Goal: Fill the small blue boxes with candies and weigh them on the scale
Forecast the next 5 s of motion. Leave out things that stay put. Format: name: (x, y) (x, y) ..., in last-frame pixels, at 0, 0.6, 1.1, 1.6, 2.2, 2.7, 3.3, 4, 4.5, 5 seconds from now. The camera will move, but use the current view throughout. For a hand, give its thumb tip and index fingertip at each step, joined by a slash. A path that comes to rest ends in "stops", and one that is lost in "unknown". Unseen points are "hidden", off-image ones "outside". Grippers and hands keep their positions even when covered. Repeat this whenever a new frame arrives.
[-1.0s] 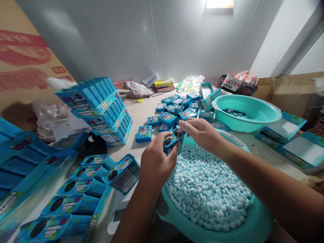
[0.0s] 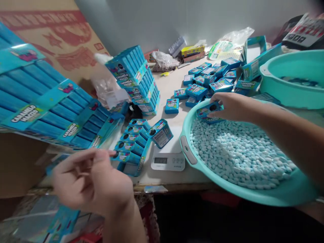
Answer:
small blue candy box: (210, 111) (222, 114) (221, 113) (222, 114) hidden hidden (223, 112) stops
small blue candy box: (160, 134) (160, 134) (186, 122) (179, 122) (165, 129) stops
right hand: (207, 115)/(209, 104) (218, 114)/(215, 107) stops

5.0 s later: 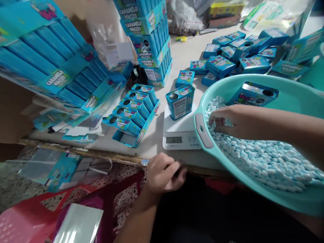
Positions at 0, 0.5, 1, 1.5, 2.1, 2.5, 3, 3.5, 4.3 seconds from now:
small blue candy box: (180, 102) (180, 102) (200, 75) (216, 90) (196, 87) (179, 101) (178, 101) (178, 101) (180, 99)
left hand: (183, 168)/(183, 163) (173, 131)/(153, 112) (194, 91)/(202, 66) (199, 103)/(225, 103) (189, 99)/(190, 80) (176, 107)/(171, 81) (166, 87)/(155, 66) (155, 80)/(157, 71) (186, 105)/(184, 85)
right hand: (217, 129)/(212, 128) (215, 126)/(212, 126) (222, 113)/(217, 112) (225, 112)/(218, 111) (225, 113)/(219, 112) (215, 123)/(216, 117) (221, 126)/(222, 126) (223, 122)/(223, 123) (222, 118)/(220, 120)

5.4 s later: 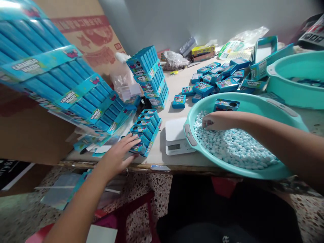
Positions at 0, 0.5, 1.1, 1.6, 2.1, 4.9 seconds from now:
small blue candy box: (226, 106) (226, 106) (223, 109) (221, 110) (222, 110) (170, 116)
left hand: (136, 154)/(141, 141) (144, 146)/(130, 135) (178, 156)/(178, 145) (188, 155)/(186, 145) (186, 153)/(186, 147) (154, 102)/(158, 104)
right hand: (207, 129)/(204, 129) (204, 115)/(201, 117) (218, 115)/(216, 105) (218, 110)/(217, 103) (226, 111)/(216, 103) unknown

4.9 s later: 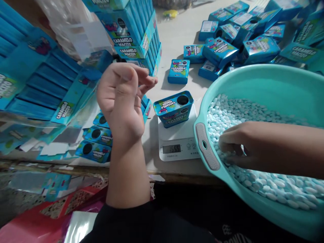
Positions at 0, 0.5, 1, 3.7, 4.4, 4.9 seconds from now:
left hand: (133, 72)/(146, 76) (181, 99)/(173, 80) (183, 119)/(177, 88) unknown

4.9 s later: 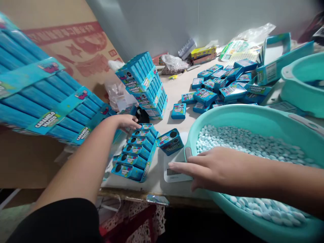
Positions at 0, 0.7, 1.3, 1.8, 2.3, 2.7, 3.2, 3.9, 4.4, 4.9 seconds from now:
left hand: (142, 130)/(137, 123) (141, 130)/(140, 127) (204, 162)/(188, 164) (205, 173)/(201, 168) (128, 133)/(125, 138) (138, 138)/(130, 132) (141, 131)/(134, 127) (183, 171)/(191, 165) (136, 140)/(126, 138) (137, 139)/(129, 130)
right hand: (196, 178)/(168, 167) (195, 169)/(175, 158) (195, 170)/(190, 157) (196, 161)/(182, 144) (196, 172)/(184, 156) (198, 174)/(186, 158) (200, 172)/(187, 152) (208, 183)/(184, 173) (200, 164)/(185, 155) (200, 166)/(185, 150)

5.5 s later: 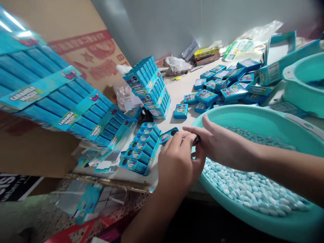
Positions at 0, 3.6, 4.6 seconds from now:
left hand: (195, 145)/(197, 139) (95, 173)/(91, 170) (142, 151)/(145, 155)

